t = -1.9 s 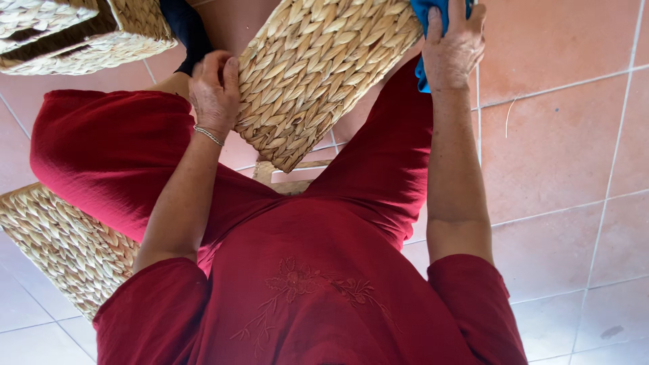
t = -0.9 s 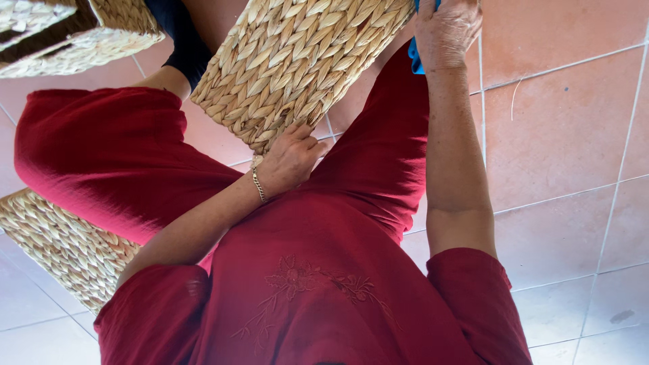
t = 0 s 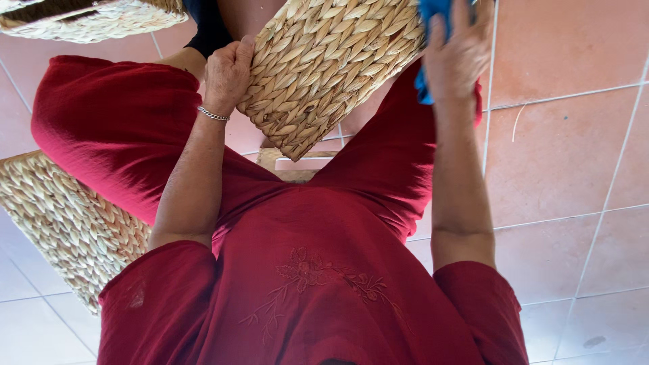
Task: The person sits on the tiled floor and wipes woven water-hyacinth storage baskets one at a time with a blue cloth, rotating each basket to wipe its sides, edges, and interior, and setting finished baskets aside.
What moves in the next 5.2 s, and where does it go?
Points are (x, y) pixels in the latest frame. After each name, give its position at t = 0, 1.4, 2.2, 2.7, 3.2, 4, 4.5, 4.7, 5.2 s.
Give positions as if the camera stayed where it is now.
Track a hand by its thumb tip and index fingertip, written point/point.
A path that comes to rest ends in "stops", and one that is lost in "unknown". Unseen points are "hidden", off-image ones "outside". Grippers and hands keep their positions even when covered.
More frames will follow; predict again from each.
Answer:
woven water-hyacinth basket: (333, 56) (349, 49) (351, 49) (361, 42) (351, 50) (340, 47) (342, 45) (359, 52) outside
blue cloth: (436, 25) outside (383, 23) (263, 95) (455, 19) (463, 12) (465, 28) (471, 30) (462, 76)
left hand: (247, 37)/(244, 59) (250, 38)/(262, 56) (252, 39)/(255, 57) (213, 28)/(254, 51) (257, 55)/(256, 74) (239, 46)/(241, 52) outside outside (286, 30)/(301, 32)
right hand: (439, 13)/outside (431, 25)/outside (399, 53)/(397, 33) (277, 124)/(266, 106) outside (472, 3)/outside (484, 20)/(478, 8) (492, 21)/(486, 8) (459, 99)/(475, 72)

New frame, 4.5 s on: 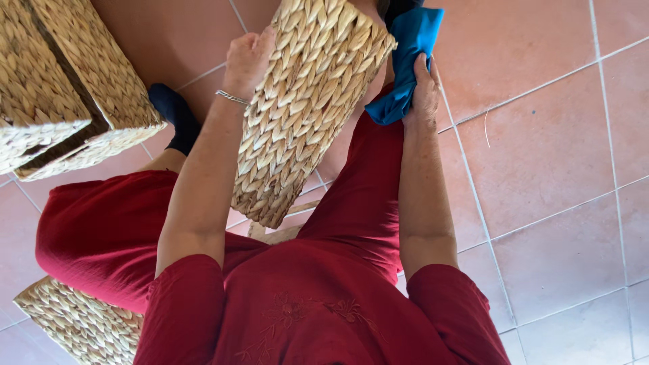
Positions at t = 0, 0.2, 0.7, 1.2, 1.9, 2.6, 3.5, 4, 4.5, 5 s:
woven water-hyacinth basket: (302, 106) (317, 109) (329, 58) (310, 89) (315, 103) (322, 94) (325, 92) (312, 103) (303, 104) (293, 118)
blue cloth: (408, 63) (412, 64) (394, 121) (332, 156) outside outside (289, 99) (367, 41) (304, 192) (370, 61)
left hand: (270, 27)/(268, 58) (279, 41)/(279, 72) (242, 116)/(257, 113) (228, 127)/(249, 138) (242, 138)/(265, 137) (240, 129)/(262, 143) (238, 130)/(259, 124) (238, 128)/(253, 119) (211, 131)/(234, 138) (204, 128)/(226, 136)
right hand: (421, 53)/(413, 44) (426, 53)/(419, 42) (398, 141)/(404, 116) (341, 195)/(333, 166) (329, 47)/(346, 2) (369, 9)/outside (315, 136)/(309, 116) (385, 39)/(389, 9) (329, 224)/(322, 196) (396, 40)/(406, 41)

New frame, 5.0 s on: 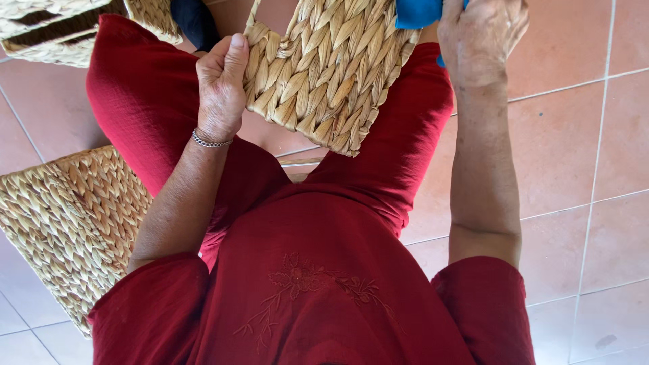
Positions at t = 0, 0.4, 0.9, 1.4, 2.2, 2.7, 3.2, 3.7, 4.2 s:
woven water-hyacinth basket: (333, 53) (324, 66) (308, 61) (310, 54) (343, 60) (366, 39) (350, 40) (351, 46) (360, 29)
blue cloth: (421, 12) (401, 47) (382, 50) (381, 36) outside (303, 117) outside outside (289, 133)
left hand: (239, 39)/(258, 57) (238, 41)/(242, 38) (336, 149)/(337, 98) (338, 147)/(336, 101) (277, 31)/(278, 17) (277, 18)/(294, 26) outside/(299, 12) outside/(291, 6) outside/(293, 8)
right hand: outside (400, 68)/(419, 29) (386, 70)/(404, 31) (390, 65)/(406, 28) outside (322, 147)/(309, 130) (346, 2)/outside outside (302, 162)/(287, 143)

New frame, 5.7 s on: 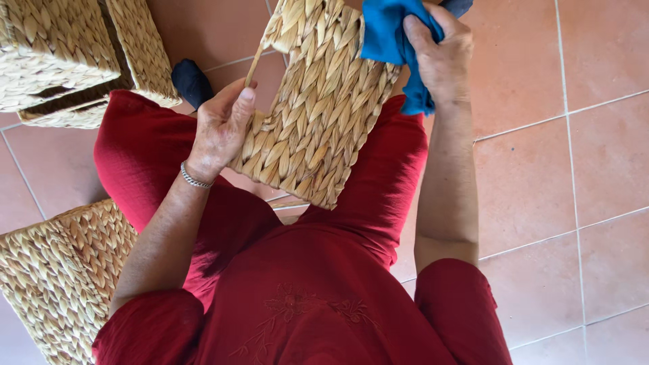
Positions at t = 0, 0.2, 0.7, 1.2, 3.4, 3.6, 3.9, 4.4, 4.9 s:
woven water-hyacinth basket: (316, 101) (300, 128) (290, 144) (338, 79) (341, 93) (332, 98) (335, 96) (335, 99) (328, 94)
blue cloth: (398, 41) (392, 79) (379, 117) (309, 171) (295, 122) (362, 45) (313, 67) (386, 43) (280, 160)
left hand: (250, 96)/(253, 86) (229, 112)/(252, 125) (254, 60)/(251, 82) (250, 115)/(254, 122) (254, 114)/(257, 130) (252, 113)/(256, 136) (228, 100)/(262, 119) (263, 113)/(260, 132) (254, 111)/(254, 127)
right hand: (410, 22)/(412, 8) (415, 66)/(403, 64) (412, 123)/(396, 111) (318, 173)/(315, 154) (316, 139)/(334, 147) (368, 57)/(369, 49) (298, 113)/(298, 98) (385, 63)/(393, 39) (295, 192)/(280, 179)

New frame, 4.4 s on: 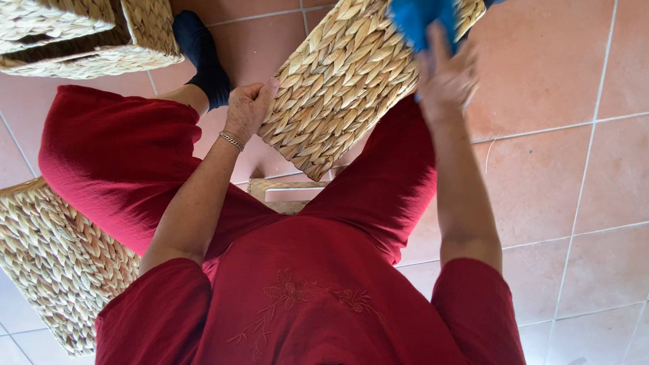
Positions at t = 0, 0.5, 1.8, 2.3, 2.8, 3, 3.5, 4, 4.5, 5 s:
woven water-hyacinth basket: (355, 76) (348, 69) (333, 79) (353, 75) (353, 82) (365, 67) (333, 80) (300, 71) (303, 54) (294, 58)
blue cloth: (424, 20) (291, 142) (424, 38) (267, 144) (400, 19) (276, 119) (425, 48) (319, 67) hidden hidden
left hand: (275, 84)/(269, 104) (265, 80)/(263, 97) (241, 70)/(246, 100) (244, 76)/(264, 100) (252, 82)/(268, 112) (244, 75)/(269, 100) (267, 77)/(270, 96) (222, 38)/(218, 65) (169, 45)/(186, 60) (202, 72)/(239, 68)
right hand: (418, 44)/(434, 17) (303, 177)/(289, 163) (440, 19)/(454, 20) (280, 169)/(266, 155) (391, 17)/(408, 1) (291, 154)/(281, 131) (423, 54)/(446, 28) (330, 100)/(336, 75) unknown

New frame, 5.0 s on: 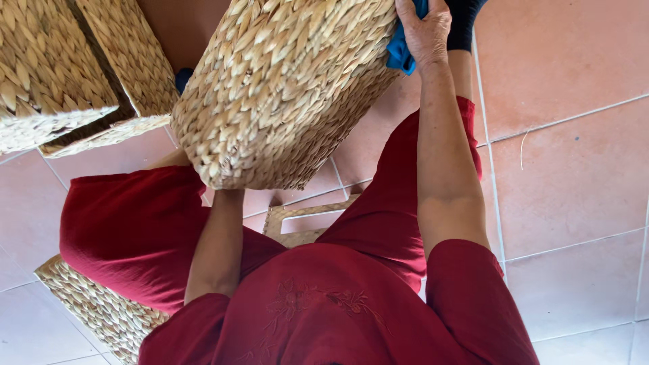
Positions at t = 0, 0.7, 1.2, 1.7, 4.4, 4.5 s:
woven water-hyacinth basket: (292, 86) (324, 88) (340, 84) (342, 82) (342, 89) (341, 91)
blue cloth: hidden (368, 23) (337, 56) (254, 84) (272, 47) (363, 9)
left hand: (207, 118)/(240, 107) (227, 128)/(253, 115) (243, 128)/(266, 127) (246, 127)/(268, 122) (244, 139)/(268, 127) (244, 139)/(266, 128)

